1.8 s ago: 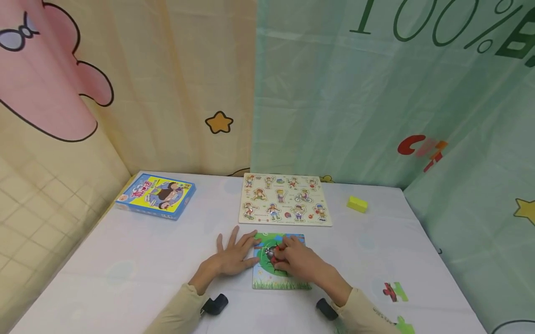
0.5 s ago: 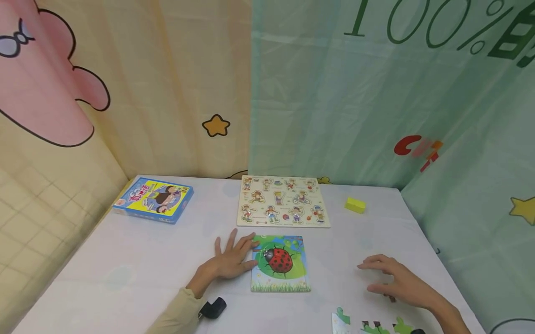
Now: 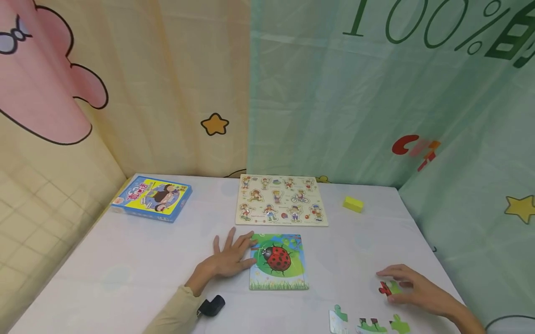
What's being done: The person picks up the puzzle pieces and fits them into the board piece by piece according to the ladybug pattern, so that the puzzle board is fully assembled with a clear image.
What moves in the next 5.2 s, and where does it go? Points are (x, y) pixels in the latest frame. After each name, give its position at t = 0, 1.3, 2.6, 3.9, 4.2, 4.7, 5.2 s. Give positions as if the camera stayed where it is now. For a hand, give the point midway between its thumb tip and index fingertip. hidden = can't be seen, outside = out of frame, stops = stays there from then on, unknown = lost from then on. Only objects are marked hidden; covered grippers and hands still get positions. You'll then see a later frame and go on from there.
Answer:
red and green puzzle piece: (390, 289) (385, 284) (303, 258) (289, 257) stops
right hand: (383, 288) (376, 288) (295, 265) (283, 268) (284, 267) (290, 261) (307, 277)

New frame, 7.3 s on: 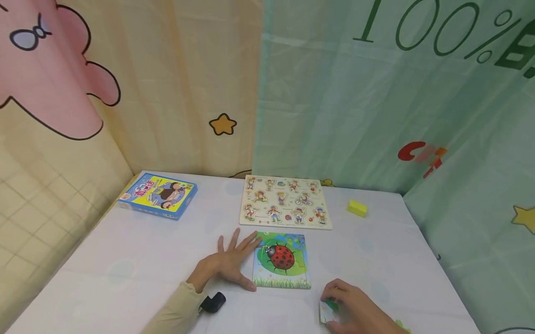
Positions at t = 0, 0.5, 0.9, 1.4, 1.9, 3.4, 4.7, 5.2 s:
white and green corner puzzle piece: (329, 311) (300, 284) (276, 274) (266, 274) stops
right hand: (320, 317) (291, 289) (269, 276) (260, 275) (260, 278) (270, 279) (367, 324) (366, 327)

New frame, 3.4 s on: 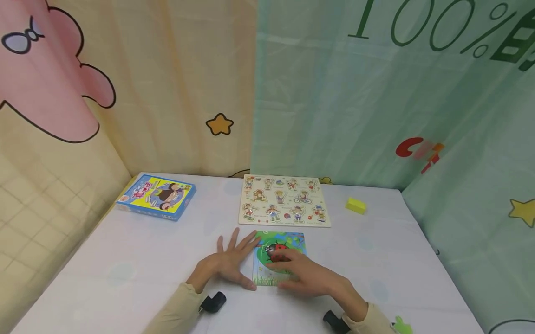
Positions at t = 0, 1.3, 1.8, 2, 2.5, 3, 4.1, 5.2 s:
puzzle piece with ladybug legs and grass: hidden (374, 325) (374, 325) (373, 322) (361, 310) (319, 284) (281, 272) (280, 273)
right hand: (270, 278) (367, 321) (365, 324) (366, 326) (353, 314) (310, 288) (274, 279) (274, 281)

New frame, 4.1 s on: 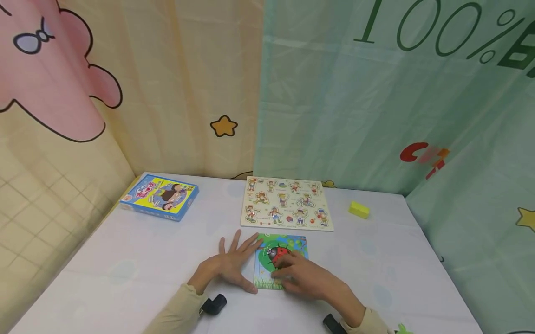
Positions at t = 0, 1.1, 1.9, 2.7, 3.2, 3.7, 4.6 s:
light green corner puzzle piece: (404, 333) (404, 333) (404, 333) (404, 333) (404, 333) (404, 333) (357, 294)
right hand: (275, 282) (275, 284) (305, 286) (366, 313) (387, 325) (387, 331) (342, 296)

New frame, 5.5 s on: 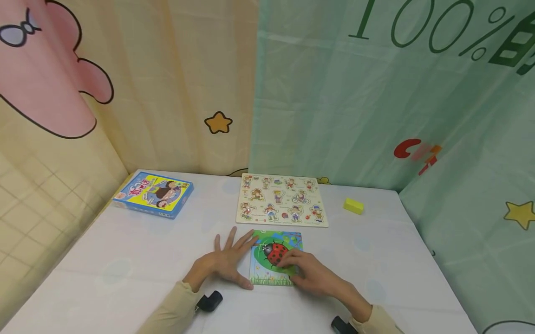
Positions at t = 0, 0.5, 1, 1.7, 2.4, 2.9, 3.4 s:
right hand: (282, 276) (293, 278) (289, 275) (288, 270) (285, 265) (287, 275) (287, 276)

